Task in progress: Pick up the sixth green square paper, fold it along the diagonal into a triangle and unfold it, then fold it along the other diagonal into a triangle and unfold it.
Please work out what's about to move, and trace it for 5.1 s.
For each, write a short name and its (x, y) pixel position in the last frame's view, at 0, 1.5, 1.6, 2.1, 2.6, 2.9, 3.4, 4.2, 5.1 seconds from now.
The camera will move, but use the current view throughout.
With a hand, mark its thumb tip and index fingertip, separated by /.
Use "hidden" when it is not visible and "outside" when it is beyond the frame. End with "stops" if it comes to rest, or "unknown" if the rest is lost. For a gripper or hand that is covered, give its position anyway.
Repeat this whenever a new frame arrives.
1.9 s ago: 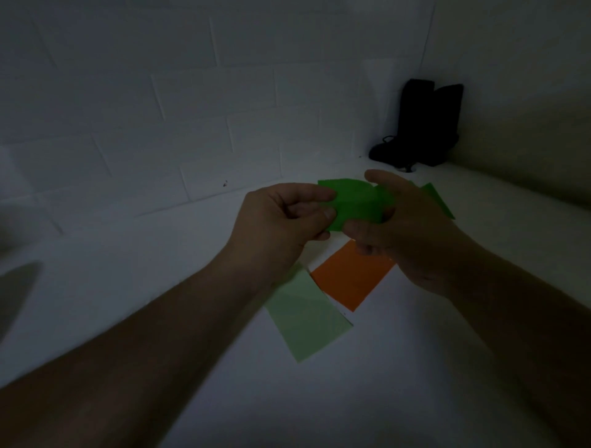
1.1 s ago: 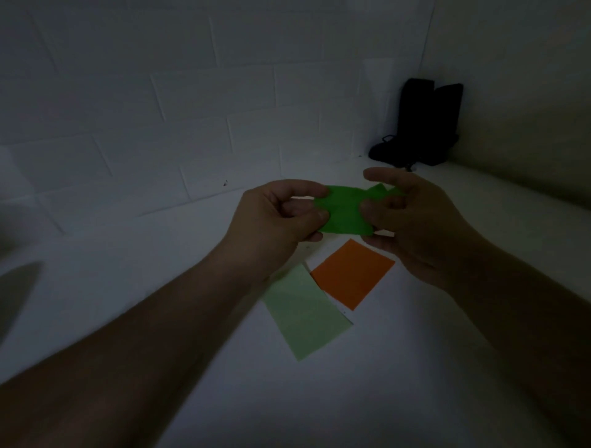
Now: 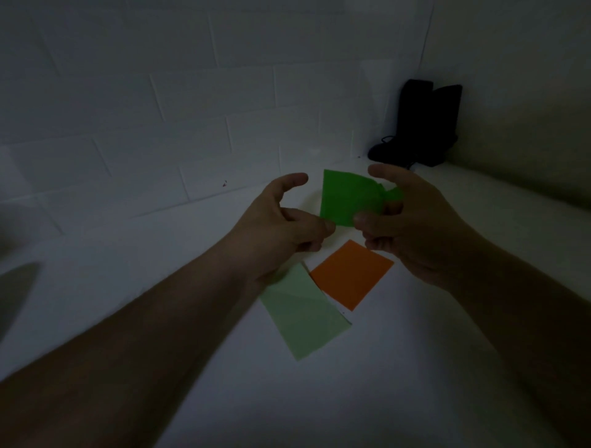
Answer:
bright green square paper: (350, 199) (324, 248) (324, 250) (324, 248) (329, 251) (322, 252) (327, 233) (337, 237) (333, 242)
left hand: (328, 233)/(307, 182) (323, 222)/(314, 180) (325, 223)/(315, 181) (323, 224)/(325, 192) (324, 221)/(328, 193) (326, 225)/(329, 198) (320, 220)/(329, 201) (334, 228)/(337, 207) (332, 223)/(336, 211)
right hand: (356, 223)/(368, 172) (344, 248)/(326, 221) (346, 243)/(328, 221) (344, 247)/(329, 220) (348, 233)/(338, 226) (342, 248)/(335, 238) (341, 225)/(338, 218) (350, 211)/(350, 205) (355, 222)/(353, 216)

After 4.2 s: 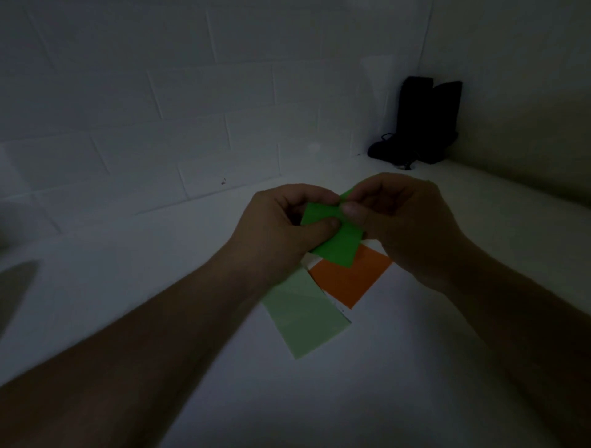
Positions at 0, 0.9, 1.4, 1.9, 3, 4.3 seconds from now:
right hand: (349, 209)/(349, 203) (355, 220)/(353, 213) (352, 229)/(352, 219) (356, 230)/(358, 223) (354, 217)/(349, 201) (339, 244)/(336, 197)

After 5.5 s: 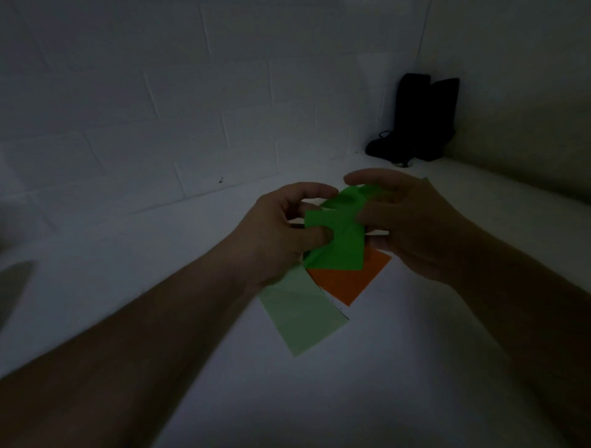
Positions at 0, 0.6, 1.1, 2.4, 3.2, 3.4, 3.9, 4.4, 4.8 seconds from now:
bright green square paper: (339, 234) (324, 223) (317, 213) (325, 225) (325, 214) (328, 209) (334, 212) (327, 209) (324, 211)
left hand: (325, 235)/(334, 198) (315, 226)/(324, 186) (322, 223)/(332, 198) (314, 207)/(329, 198) (332, 235)/(324, 179) (329, 227)/(318, 182) (332, 230)/(323, 181) (327, 228)/(316, 178) (329, 236)/(316, 174)
right hand: (355, 218)/(342, 181) (361, 220)/(337, 212) (335, 225)/(336, 216) (344, 225)/(340, 212) (340, 236)/(337, 210) (345, 231)/(343, 201) (345, 238)/(339, 188) (345, 232)/(346, 184) (342, 233)/(346, 190)

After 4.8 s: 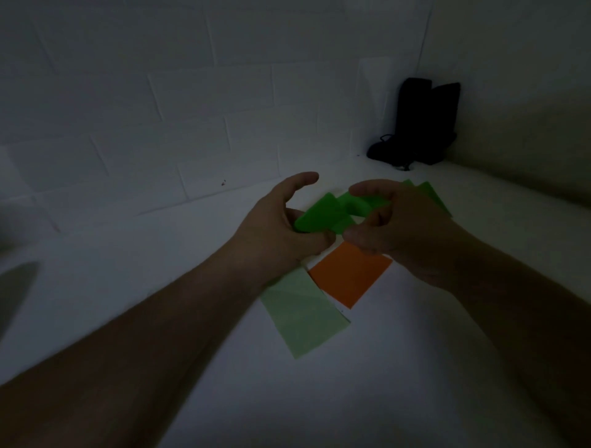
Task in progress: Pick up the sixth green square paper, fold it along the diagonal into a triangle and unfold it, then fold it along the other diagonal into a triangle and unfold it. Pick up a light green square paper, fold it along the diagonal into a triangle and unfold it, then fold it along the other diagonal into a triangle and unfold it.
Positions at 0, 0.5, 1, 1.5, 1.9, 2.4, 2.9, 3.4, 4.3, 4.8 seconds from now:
bright green square paper: (326, 214) (334, 211) (341, 206) (348, 205) (339, 204) (340, 204) (338, 200) (340, 202) (373, 189) (400, 211)
left hand: (331, 239)/(318, 178) (326, 231)/(309, 178) (317, 220)/(301, 181) (316, 223)/(298, 182) (310, 216)/(298, 184) (308, 215)/(299, 185) (307, 214)/(293, 184) (306, 215)/(294, 184) (296, 217)/(292, 196) (297, 220)/(302, 208)
right hand: (343, 236)/(348, 193) (352, 233)/(356, 188) (360, 228)/(364, 183) (366, 225)/(368, 187) (363, 224)/(363, 189) (368, 226)/(371, 187) (370, 220)/(372, 185) (372, 220)/(375, 186) (400, 211)/(408, 180) (424, 223)/(436, 195)

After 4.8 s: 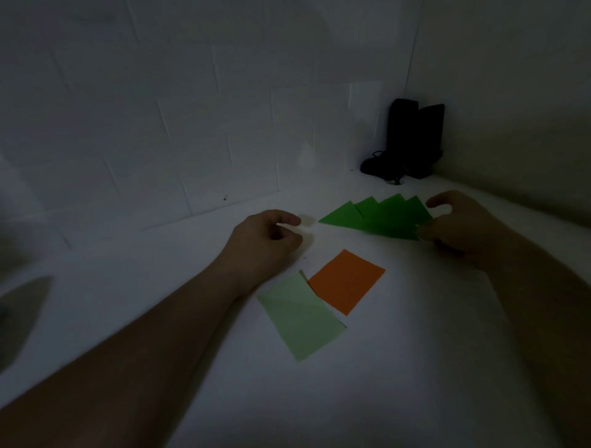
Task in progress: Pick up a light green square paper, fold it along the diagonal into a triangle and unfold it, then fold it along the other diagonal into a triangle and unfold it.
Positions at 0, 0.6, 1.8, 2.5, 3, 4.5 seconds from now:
bright green square paper: (392, 224) (377, 219) hidden (389, 222) (389, 222) hidden
light green square paper: (300, 314) (300, 314) (311, 241) (304, 218) (315, 213) (309, 238)
left hand: (296, 233)/(300, 222) (297, 237)/(304, 229) (295, 215)/(296, 214) (285, 223)/(291, 213) (298, 221)/(304, 203) (298, 231)/(305, 216)
right hand: (413, 234)/(424, 208) (367, 235)/(388, 208) (314, 238)/(310, 216) (317, 237)/(311, 207) (311, 247)/(298, 212) (328, 268)/(312, 223)

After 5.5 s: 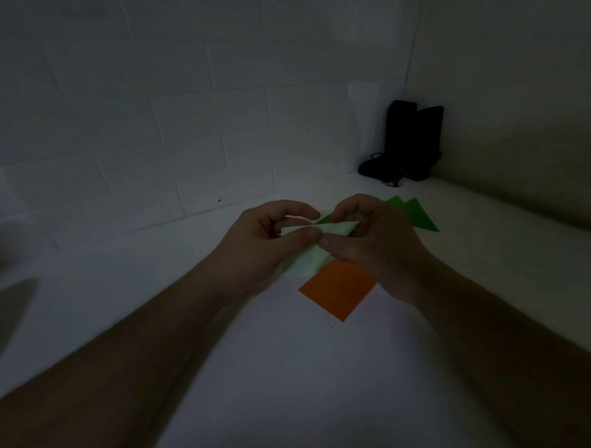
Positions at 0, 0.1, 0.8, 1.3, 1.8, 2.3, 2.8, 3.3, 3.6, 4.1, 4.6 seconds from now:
light green square paper: (309, 247) (309, 246) (301, 237) (303, 247) (302, 245) (301, 245) (302, 249) stops
left hand: (314, 229)/(318, 221) (322, 226)/(318, 219) (300, 222)/(299, 219) (302, 228)/(305, 223) (300, 224)/(308, 222) (303, 226)/(310, 222) (302, 230)/(312, 227) (304, 228)/(311, 221) stops
right hand: (319, 242)/(331, 226) (317, 244)/(332, 226) (335, 230)/(336, 225) (340, 232)/(342, 224) (341, 230)/(341, 224) (334, 239)/(338, 233) (338, 241)/(343, 235) (339, 235)/(345, 201) (327, 243)/(333, 206) (341, 225)/(343, 196) (320, 237)/(332, 200)

